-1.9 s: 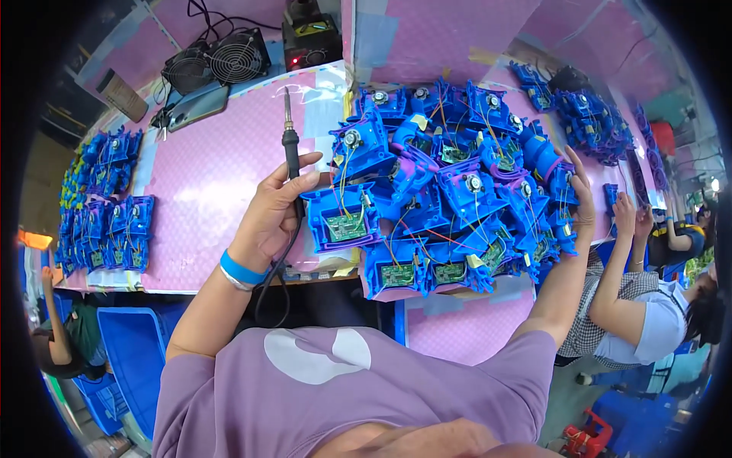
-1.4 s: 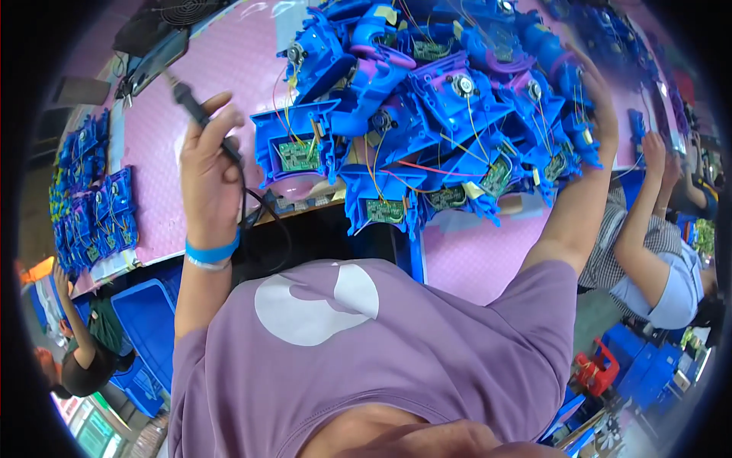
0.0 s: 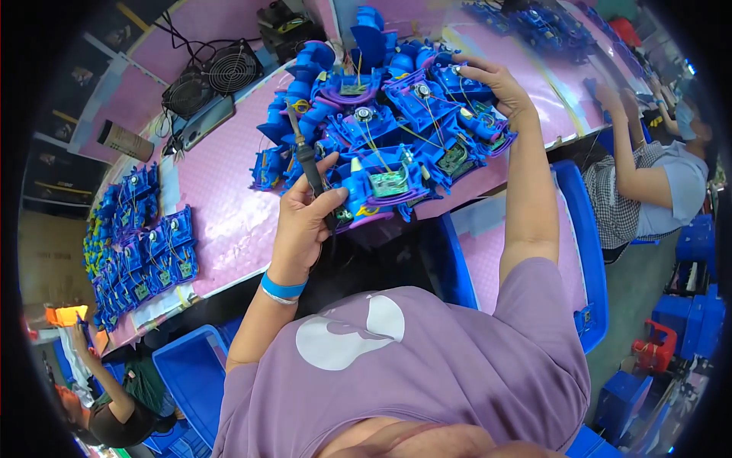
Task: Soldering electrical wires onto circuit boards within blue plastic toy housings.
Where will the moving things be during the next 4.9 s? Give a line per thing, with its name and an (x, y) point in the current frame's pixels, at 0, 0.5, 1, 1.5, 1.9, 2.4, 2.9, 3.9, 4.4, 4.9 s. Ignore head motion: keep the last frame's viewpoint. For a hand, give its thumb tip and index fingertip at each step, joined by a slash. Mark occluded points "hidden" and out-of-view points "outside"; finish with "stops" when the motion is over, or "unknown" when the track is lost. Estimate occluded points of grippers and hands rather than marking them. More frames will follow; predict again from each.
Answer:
soldering iron: (307, 158) (284, 169) (286, 180) (292, 191) (279, 198) (269, 203) (268, 190) (224, 217) (245, 205) (216, 214)
pile of blue toy housings: (389, 132) (368, 146) (362, 141) (361, 144) (350, 145) (343, 149) (345, 146) (330, 139) (319, 143) (297, 129)
blue toy housing with purple trim: (366, 52) (366, 52) (366, 52) (345, 67) (299, 93) (288, 93) (288, 93) (288, 93) (288, 93) hidden
left hand: (347, 192)/(337, 159) (319, 199)/(312, 166) (323, 206)/(311, 174) (328, 213)/(316, 182) (320, 218)/(305, 189) (314, 224)/(300, 196) (312, 211)/(307, 200) (265, 224)/(249, 203) (281, 222)/(269, 196) (262, 252)/(256, 218)
right hand: (466, 71)/(456, 60) (451, 80)/(444, 65) (419, 18)/(409, 22) (365, 58)/(355, 42) (308, 74)/(306, 64) (483, 91)/(482, 67) (416, 187)/(449, 124) (419, 51)/(407, 49) (403, 66)/(390, 52) (343, 163)/(316, 150)

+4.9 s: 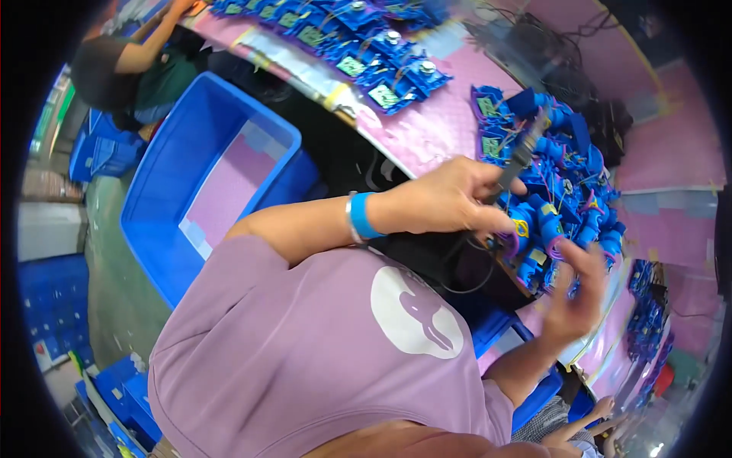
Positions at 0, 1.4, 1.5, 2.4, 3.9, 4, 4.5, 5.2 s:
soldering iron: (520, 158) (527, 214) (526, 213) (561, 220) (579, 275) (576, 280) (574, 269) (569, 265)
pair of blue toy housings: (387, 71) (411, 85) (417, 97) (221, 129) (272, 170) stops
blue toy housing with circuit board: (329, 27) (329, 27) (329, 27) hidden (352, 28) (353, 26) (391, 73) (399, 90)
blue toy housing with circuit board: (300, 14) (300, 14) (300, 14) (300, 14) (300, 14) (300, 14) (300, 14) (375, 64)
thin solder wire: hidden (427, 228) (429, 228) (456, 217) (462, 261) (458, 260) (455, 256) (458, 253)
left hand: (511, 231)/(522, 203) (398, 78)/(416, 75) (404, 90)/(422, 87) (214, 140)/(214, 133) (356, 22)/(367, 16) (349, 17)/(365, 13) (400, 91)/(408, 82) (381, 61)/(399, 58)
right hand: (582, 275)/(593, 258) (484, 217)/(512, 218) (481, 217)/(509, 218) (530, 189)/(554, 199) (544, 261)/(567, 275) (544, 264)/(569, 277) (542, 257)/(565, 271) (541, 254)/(565, 262)

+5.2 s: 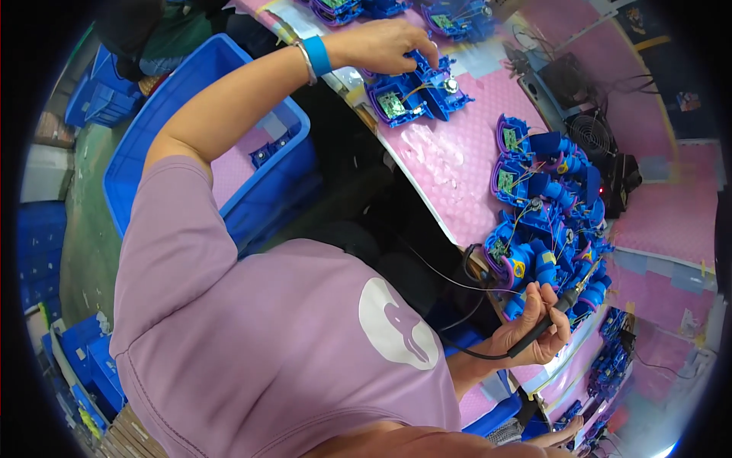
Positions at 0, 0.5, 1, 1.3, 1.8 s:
soldering iron: (556, 311) (565, 314) (587, 259) (584, 239) (567, 227)
blue toy housing with circuit board: (421, 100) (420, 102) (209, 161) (236, 191) (238, 172)
blue toy housing with circuit board: (406, 69) (394, 77) (193, 167) (216, 200) (222, 189)
thin solder wire: (452, 281) (448, 285) (442, 251) (433, 243) (429, 235)
left hand: (409, 65)/(429, 66) (410, 86)/(413, 79) (203, 163)/(202, 163) (228, 195)/(228, 194) (291, 69)/(294, 58)
right hand: (532, 296)/(553, 308) (535, 303)/(556, 314) (565, 258)/(583, 266) (560, 238)/(582, 243) (532, 229)/(560, 231)

